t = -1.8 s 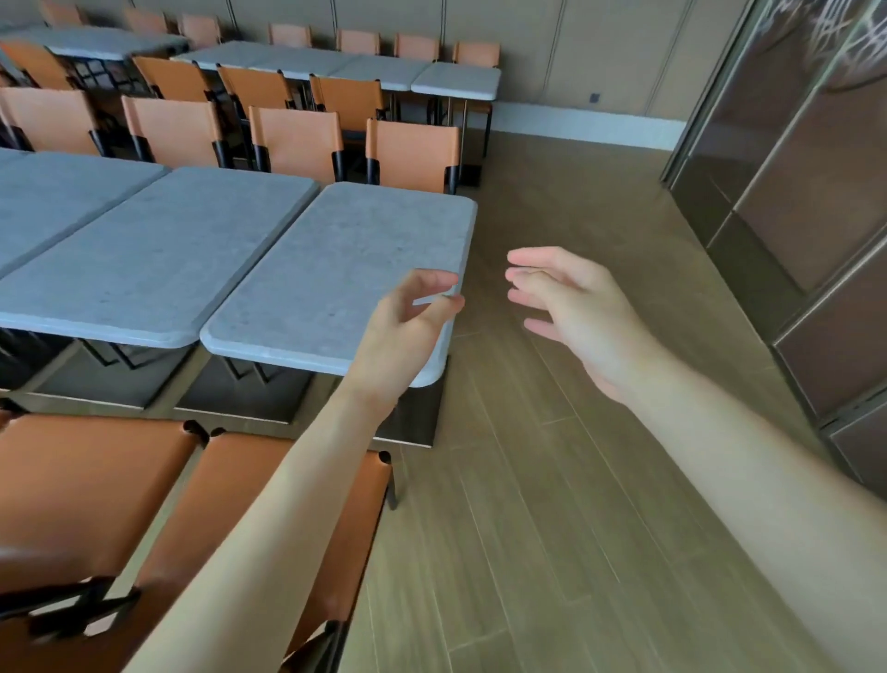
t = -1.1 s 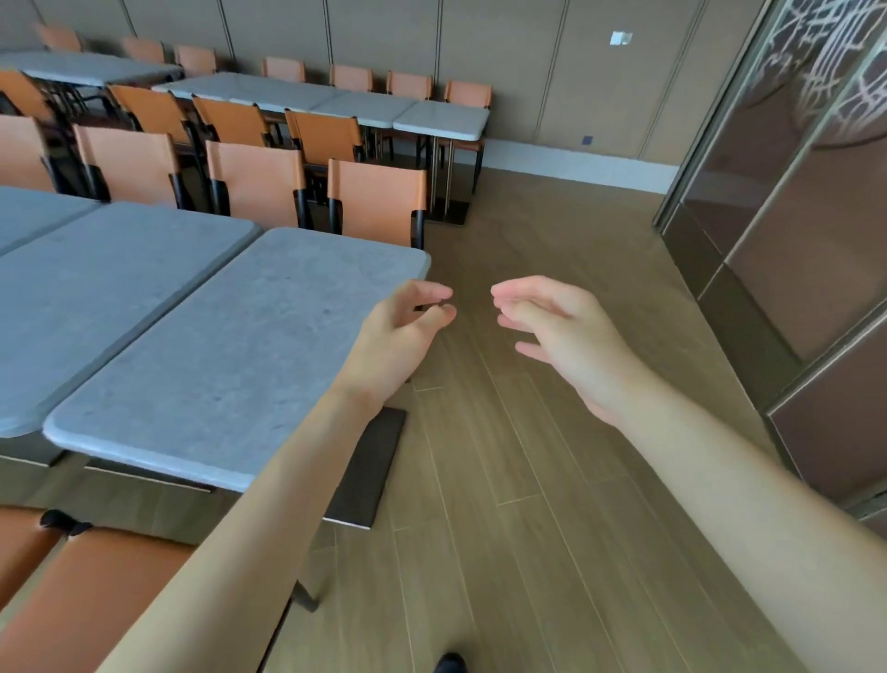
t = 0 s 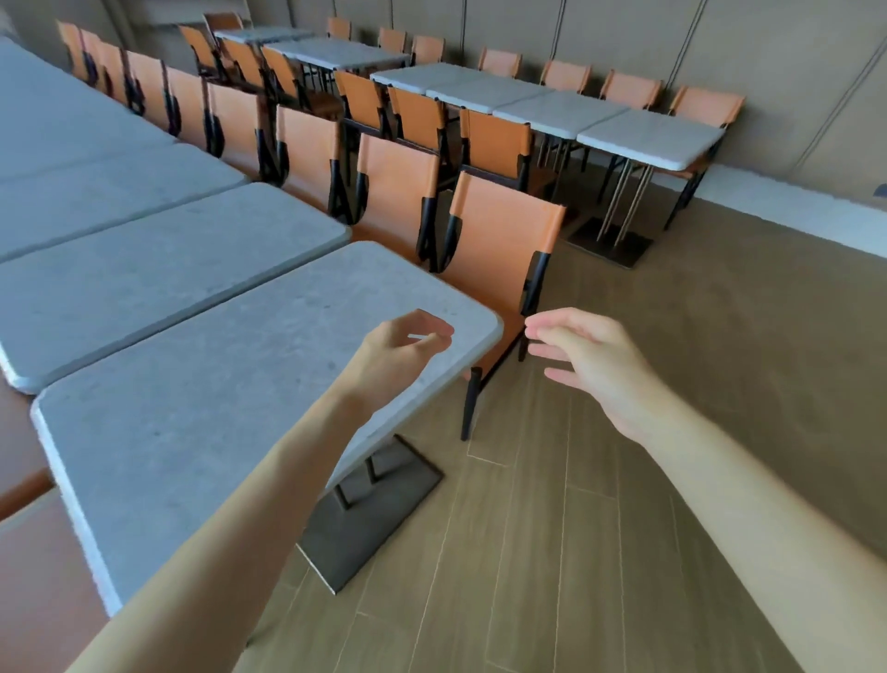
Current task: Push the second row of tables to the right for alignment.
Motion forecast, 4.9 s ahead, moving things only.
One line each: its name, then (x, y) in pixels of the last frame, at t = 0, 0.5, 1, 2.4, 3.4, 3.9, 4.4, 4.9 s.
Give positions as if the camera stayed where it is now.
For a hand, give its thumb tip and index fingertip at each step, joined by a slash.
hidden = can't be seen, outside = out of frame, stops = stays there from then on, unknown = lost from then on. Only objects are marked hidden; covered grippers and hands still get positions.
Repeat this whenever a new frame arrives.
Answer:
gray stone-top table: (249, 395) (249, 395) (249, 395) (301, 370) (295, 357) (291, 361) stops
left hand: (441, 333)/(455, 331) (431, 310)/(434, 305) (452, 263)/(446, 259) (467, 376)/(436, 341) (468, 371)/(427, 338) (468, 369)/(426, 336) stops
right hand: (542, 328)/(524, 325) (485, 282)/(474, 285) (475, 261)/(466, 263) (473, 363)/(443, 329) (477, 363)/(441, 330) (475, 361)/(439, 329) (465, 361)/(436, 326) (465, 360)/(436, 325)

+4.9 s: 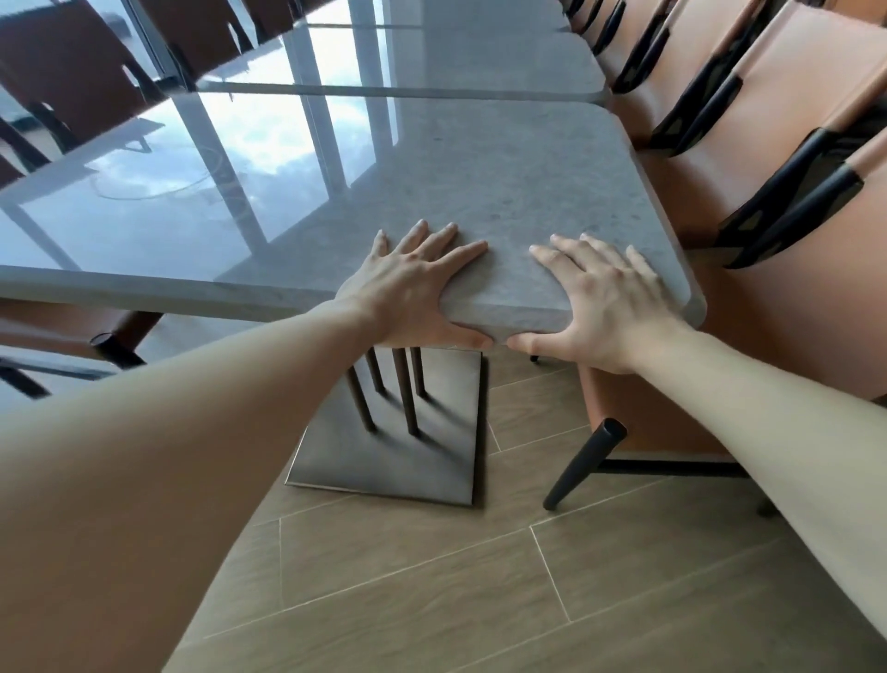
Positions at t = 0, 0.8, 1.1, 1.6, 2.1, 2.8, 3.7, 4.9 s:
gray stone-top table: (360, 191) (384, 218) stops
left hand: (490, 343)/(484, 237) (462, 267)/(451, 259) outside unknown
right hand: (509, 337)/(535, 243) (452, 204)/(503, 217) outside unknown

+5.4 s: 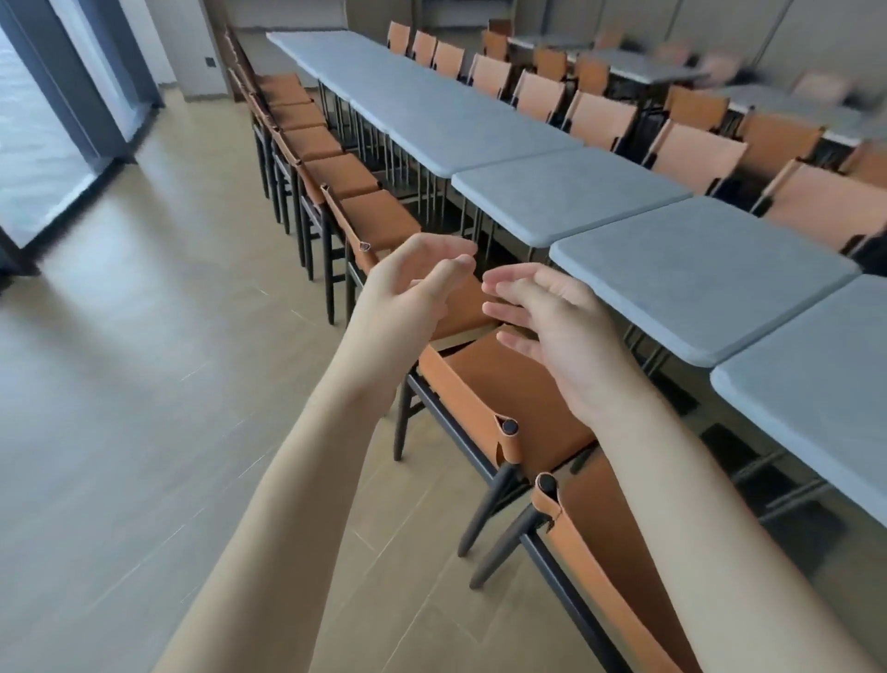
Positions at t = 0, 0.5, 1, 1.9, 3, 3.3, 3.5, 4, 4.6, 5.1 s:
gray stone-top table: (568, 191) (568, 191) (568, 191) (568, 191) (568, 191) (568, 191) (568, 191) (548, 195) stops
left hand: (468, 252)/(484, 246) (374, 182)/(391, 188) (443, 192)/(454, 198) (445, 124)/(453, 128) (432, 133)/(436, 132) (471, 168)/(484, 163) (479, 191)/(498, 179) (475, 198)/(500, 185) stops
right hand: (502, 279)/(482, 275) (415, 205)/(397, 194) (476, 207)/(464, 197) (469, 134)/(462, 131) (453, 137)/(458, 136) (486, 169)/(513, 171) (487, 192)/(519, 190) (485, 208)/(516, 203) stops

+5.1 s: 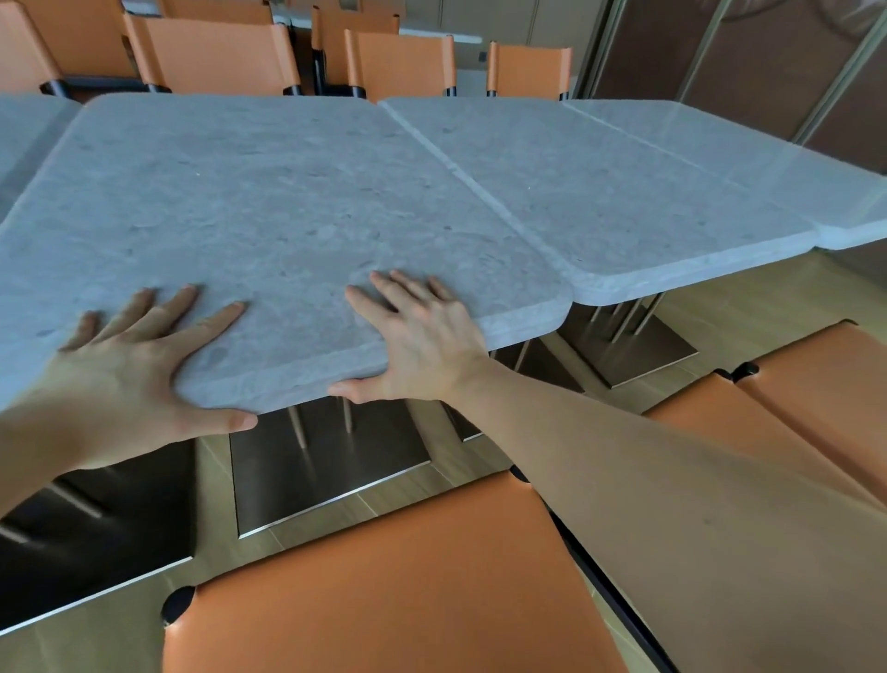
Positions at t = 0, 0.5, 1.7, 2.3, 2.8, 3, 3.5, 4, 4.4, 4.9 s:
gray stone-top table: (256, 222) (260, 225) (258, 213) (272, 225) (311, 203) stops
left hand: (248, 421)/(242, 299) (246, 422)/(241, 298) (248, 385)/(230, 271) (236, 379)/(221, 284) unknown
right hand: (334, 387)/(356, 282) (334, 387)/(352, 282) (325, 365)/(348, 268) (325, 361)/(348, 271) outside unknown

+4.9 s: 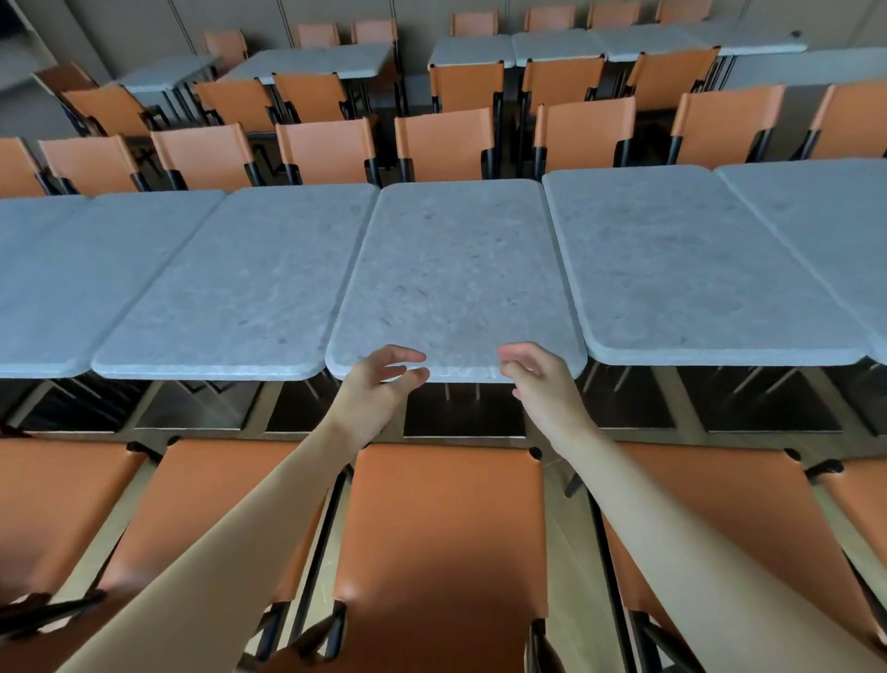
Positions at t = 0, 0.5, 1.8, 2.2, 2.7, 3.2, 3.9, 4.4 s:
gray stone-top table: (457, 271) (457, 271) (438, 292) (437, 294) (447, 303) (448, 310) (442, 311) (442, 307)
left hand: (424, 368)/(428, 358) (407, 388)/(412, 368) (423, 378)/(423, 332) (424, 378)/(424, 330) (424, 380)/(422, 331) (424, 381)/(419, 332) (424, 383)/(422, 332) (425, 379)/(427, 329)
right hand: (504, 361)/(492, 350) (462, 383)/(479, 360) (465, 379)/(491, 341) (465, 377)/(490, 340) (465, 376)/(487, 334) stops

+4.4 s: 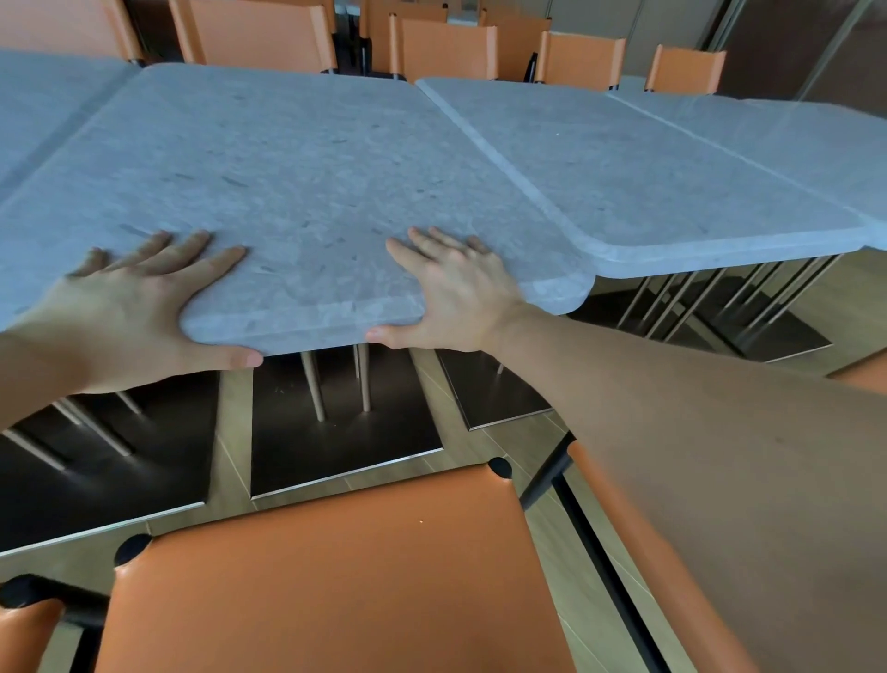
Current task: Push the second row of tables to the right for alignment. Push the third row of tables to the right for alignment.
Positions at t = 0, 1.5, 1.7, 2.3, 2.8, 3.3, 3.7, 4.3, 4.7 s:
gray stone-top table: (284, 191) hidden hidden hidden hidden (288, 132) stops

